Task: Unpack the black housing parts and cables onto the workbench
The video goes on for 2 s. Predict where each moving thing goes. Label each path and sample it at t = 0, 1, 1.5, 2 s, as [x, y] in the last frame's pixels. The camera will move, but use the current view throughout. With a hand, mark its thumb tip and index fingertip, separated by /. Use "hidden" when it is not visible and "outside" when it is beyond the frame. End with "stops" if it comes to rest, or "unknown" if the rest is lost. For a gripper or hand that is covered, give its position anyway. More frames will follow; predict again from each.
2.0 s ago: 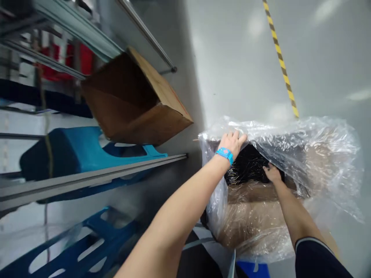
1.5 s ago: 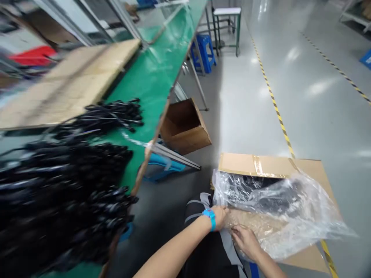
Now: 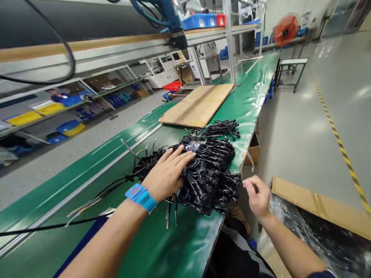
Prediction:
bundle of black cables: [191, 178] [181, 185] [174, 180] [172, 182]
left hand: [177, 176]/[192, 155] [166, 196]/[175, 193] [151, 192]/[187, 180] [157, 183]/[177, 179]
right hand: [244, 183]/[242, 186] [240, 185]/[236, 183] [177, 217]/[162, 195] [167, 235]/[163, 210]

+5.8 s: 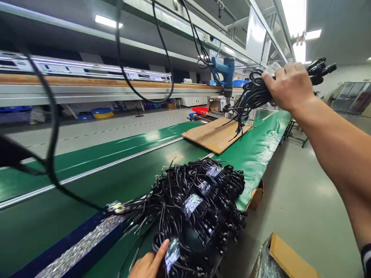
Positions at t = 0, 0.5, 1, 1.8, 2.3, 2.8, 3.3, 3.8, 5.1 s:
bundle of black cables: [278, 83] [216, 172] [169, 240] outside outside outside outside outside outside
pile of bundled black cables: hidden [208, 196] [208, 196] [192, 213] [206, 190] [216, 174] [221, 171] [222, 169] [208, 174]
black tool power cord: [51, 166] [51, 166] [51, 166] [51, 166] [51, 166] [51, 166] [109, 107] hidden [24, 227]

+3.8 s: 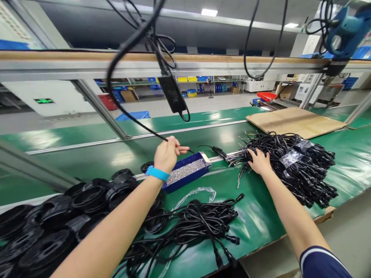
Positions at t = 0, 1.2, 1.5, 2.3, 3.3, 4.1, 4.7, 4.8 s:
bundle of black cables: [194, 224] [193, 223] [198, 232] [200, 242] [190, 260] [193, 256] [200, 246] [201, 246]
black tool power cord: [113, 89] [183, 144] stops
left hand: [172, 135]/[177, 144] [181, 258]/[183, 239] [189, 242]/[192, 240] [183, 248]/[196, 237] [177, 265]/[183, 263] [181, 258]/[192, 251] [191, 249]/[195, 249] [190, 250]/[197, 247]
right hand: [250, 159]/[250, 149] [203, 230]/[193, 218] [209, 248]/[203, 233] [216, 250]/[208, 241] [210, 242]/[211, 238] [203, 238]/[201, 225] [212, 221]/[210, 199] [216, 211]/[213, 200]

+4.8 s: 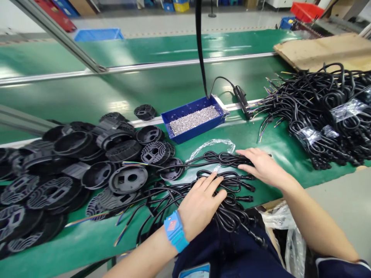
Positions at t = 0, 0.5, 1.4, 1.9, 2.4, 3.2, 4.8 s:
bundle of black cables: [220, 189] [218, 192] [225, 171] [226, 172] [221, 180] [233, 190] [225, 190]
clear plastic tie strip: hidden hidden [209, 233] [211, 229] [229, 159] [229, 148] [238, 181]
left hand: [215, 197]/[222, 195] [209, 194]/[230, 173] [224, 182]/[228, 163] [226, 184]/[227, 162] [234, 166]/[230, 155] [237, 154]/[240, 168] [229, 168]/[249, 154]
right hand: [240, 165]/[235, 154] [229, 174]/[222, 166] [231, 205]/[228, 204] [236, 209]/[235, 208] [239, 169]/[234, 178] [228, 149]/[230, 161] [226, 165]/[225, 180]

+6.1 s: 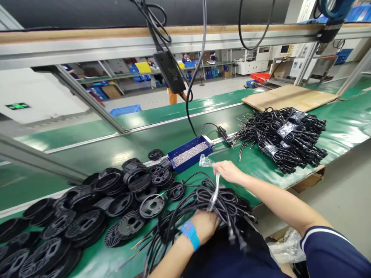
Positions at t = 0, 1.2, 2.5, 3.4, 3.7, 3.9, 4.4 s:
bundle of black cables: [212, 205] [240, 184] [246, 185] [245, 185] [247, 186] [247, 186] [242, 185]
clear plastic tie strip: [216, 181] [226, 165] [248, 174] [243, 174] [250, 172] [246, 175] [239, 177]
right hand: [214, 165]/[215, 175] [242, 164]/[238, 161] [250, 178]/[244, 169] [245, 174]/[244, 178] [246, 170]/[246, 175] [244, 169]/[245, 173] [241, 171]/[246, 173]

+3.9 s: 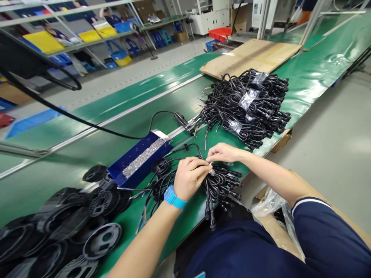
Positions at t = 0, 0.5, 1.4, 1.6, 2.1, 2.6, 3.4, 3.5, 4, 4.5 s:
bundle of black cables: [212, 179] [209, 177] [209, 180] [207, 182] [208, 183] [209, 183] [210, 181] [210, 181] [199, 179] [88, 170]
clear plastic tie strip: [210, 168] [205, 170] [196, 157] [194, 158] [187, 156] [204, 161] [206, 163] [205, 166] [201, 169] [63, 156]
left hand: [209, 170]/[212, 168] [199, 181]/[200, 182] [210, 161]/[212, 164] [207, 159]/[209, 164] [203, 157]/[200, 159] [206, 169]/[204, 166] [208, 176]/[209, 174] [206, 179]/[207, 177] [192, 203]/[178, 188] [149, 223]/[58, 205]
right hand: [205, 161]/[211, 163] [208, 161]/[216, 160] [205, 140]/[202, 136] [206, 168]/[203, 147] [209, 167]/[203, 164] [209, 167]/[211, 171] [210, 161]/[208, 161] [211, 160]/[209, 161] [209, 194]/[199, 165] [141, 160]/[30, 161]

